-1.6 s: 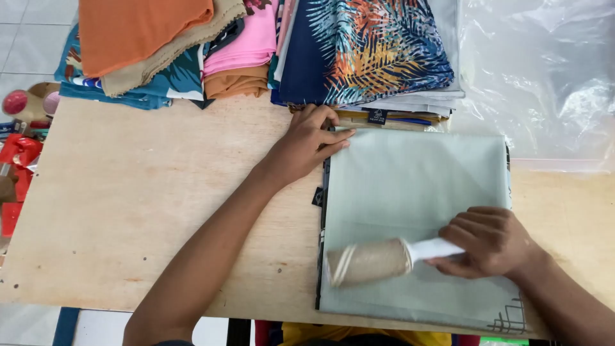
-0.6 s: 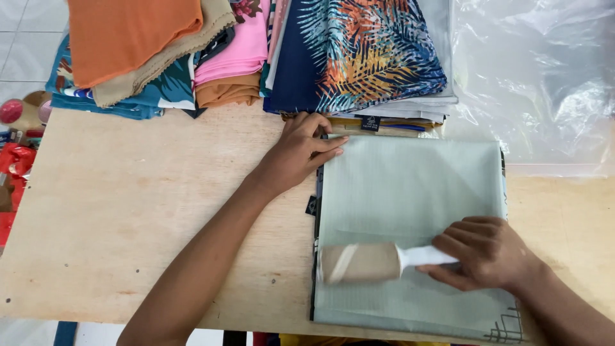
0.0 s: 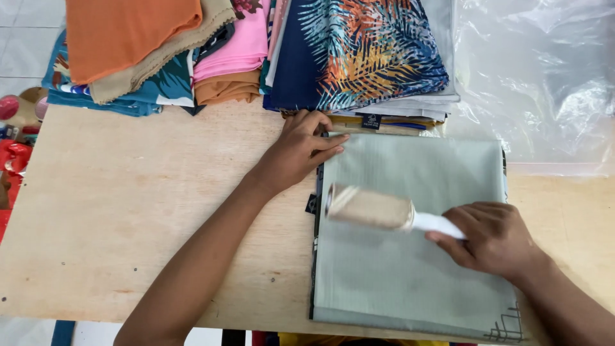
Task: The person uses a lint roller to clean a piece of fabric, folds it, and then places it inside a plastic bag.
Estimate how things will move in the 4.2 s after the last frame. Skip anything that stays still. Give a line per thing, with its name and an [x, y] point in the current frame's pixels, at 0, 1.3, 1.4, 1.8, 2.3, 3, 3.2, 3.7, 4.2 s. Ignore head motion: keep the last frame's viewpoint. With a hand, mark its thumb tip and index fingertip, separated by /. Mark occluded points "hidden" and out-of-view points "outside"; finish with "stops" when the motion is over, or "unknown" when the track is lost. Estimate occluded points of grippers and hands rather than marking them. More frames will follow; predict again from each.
pale green and dark floral patterned fabric: [413, 238] [413, 238] [413, 238] [413, 238] [420, 229] [422, 227] [429, 209] [415, 179] [414, 176]
left hand: [341, 150]/[349, 136] [342, 149]/[351, 120] [342, 151]/[355, 124] [387, 343]/[387, 306] [351, 326]/[353, 305] [341, 294]/[363, 272] [345, 192]/[358, 173] [337, 143]/[346, 132] [339, 142]/[340, 115]

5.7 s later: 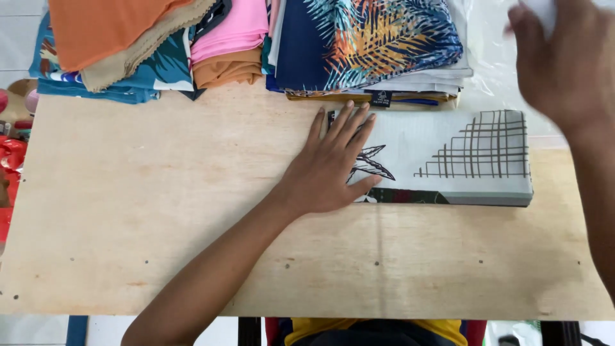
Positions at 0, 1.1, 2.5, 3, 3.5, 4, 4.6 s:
lint roller with white handle: hidden [493, 166] [533, 153] [472, 170] [484, 158] [520, 153] [556, 148]

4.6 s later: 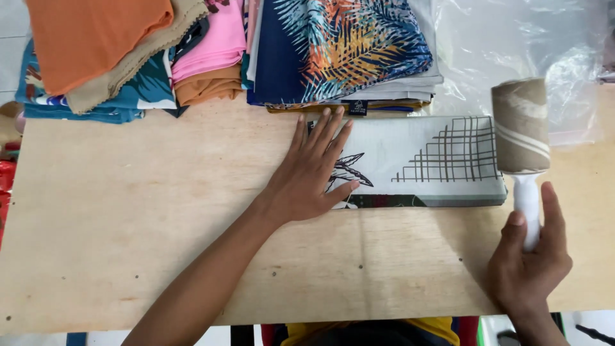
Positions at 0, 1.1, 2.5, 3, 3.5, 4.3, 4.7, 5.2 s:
lint roller with white handle: [523, 152] [381, 169] [257, 156] [360, 46] [356, 50] stops
pale green and dark floral patterned fabric: [404, 163] [404, 163] [404, 163] [404, 163] [404, 163] [402, 173] [406, 178] [394, 190]
left hand: [360, 187]/[352, 125] [374, 210]/[347, 208] [274, 189]/[253, 202] [339, 74]/[326, 53] [354, 146]/[351, 121] [335, 155]/[331, 148] [342, 161]/[326, 154] [311, 215]/[328, 207]
right hand: [520, 217]/[549, 191] [448, 131]/[455, 135] [450, 137]/[456, 139] [452, 140]/[448, 119] [455, 142]/[445, 120] [446, 161]/[455, 145] [473, 163]/[486, 156] [468, 217]/[459, 203]

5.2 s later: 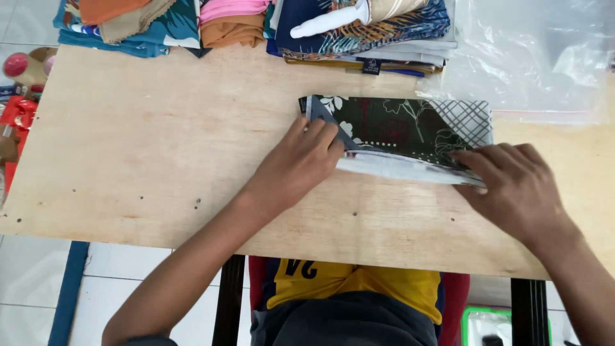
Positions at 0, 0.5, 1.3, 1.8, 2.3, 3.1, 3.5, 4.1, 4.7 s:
lint roller with white handle: [377, 9] [377, 9] outside [400, 2] [432, 127] [423, 155] [443, 153] [475, 141] [457, 144]
left hand: [317, 148]/[334, 140] [328, 196]/[330, 160] [347, 143]/[348, 90] [346, 157]/[349, 94] [346, 153]/[341, 91] [344, 156]/[341, 92] stops
right hand: [467, 169]/[460, 152] [459, 201]/[454, 179] [329, 9]/[356, 32] [391, 15]/outside [438, 171]/[442, 146] [442, 190]/[437, 168] [454, 186]/[453, 167] [470, 182]/[474, 165] [465, 183]/[471, 162]

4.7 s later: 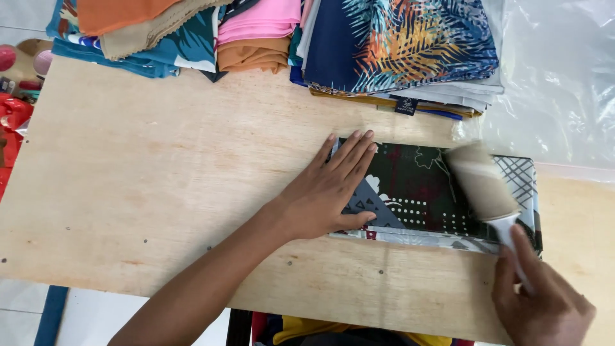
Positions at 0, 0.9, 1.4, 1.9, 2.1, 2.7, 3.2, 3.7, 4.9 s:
lint roller with white handle: [492, 198] [534, 196] [456, 211] [503, 205] [473, 207] [533, 217] [413, 168] [279, 171] [389, 175]
left hand: [375, 215]/[376, 146] [376, 216]/[377, 146] [374, 215]/[379, 146] [377, 214]/[382, 146] [377, 214]/[381, 146] [427, 232]/[425, 167] [423, 238]/[401, 211] [298, 214]/[274, 229] [368, 224]/[340, 213]
right hand: [505, 250]/[515, 231] [532, 250]/[542, 235] [487, 260]/[495, 240] [518, 255]/[526, 234] [496, 263]/[510, 239] [578, 289]/[550, 270] [521, 184]/[510, 191] [488, 158]/[501, 173] [482, 164]/[498, 175]

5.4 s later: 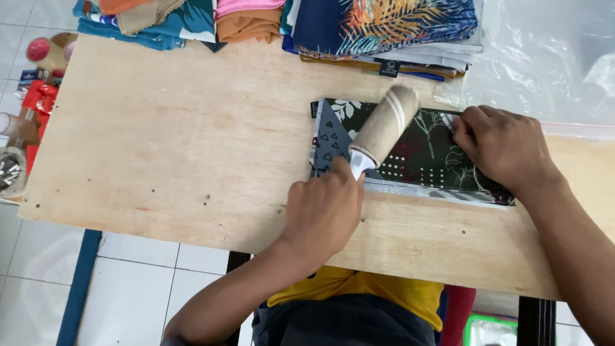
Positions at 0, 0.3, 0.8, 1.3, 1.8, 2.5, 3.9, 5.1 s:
lint roller with white handle: [375, 140] [257, 123] [251, 118] [280, 114] [268, 83] outside outside hidden
pale green and dark floral patterned fabric: [411, 154] [411, 154] [411, 154] [411, 154] [411, 154] [411, 154] [435, 118] [393, 155]
left hand: [355, 181]/[333, 178] [271, 168]/[248, 182] [260, 161]/[241, 174] [284, 153]/[260, 165] [270, 129]/[250, 137] [416, 9]/outside [331, 136]/[354, 129] [340, 168]/[346, 110]
right hand: [458, 121]/[472, 130] [458, 120]/[473, 129] [456, 121]/[472, 128] [457, 121]/[473, 128] [459, 121]/[477, 131] [470, 117]/[471, 107] [530, 167]/[535, 156] outside/[439, 19]

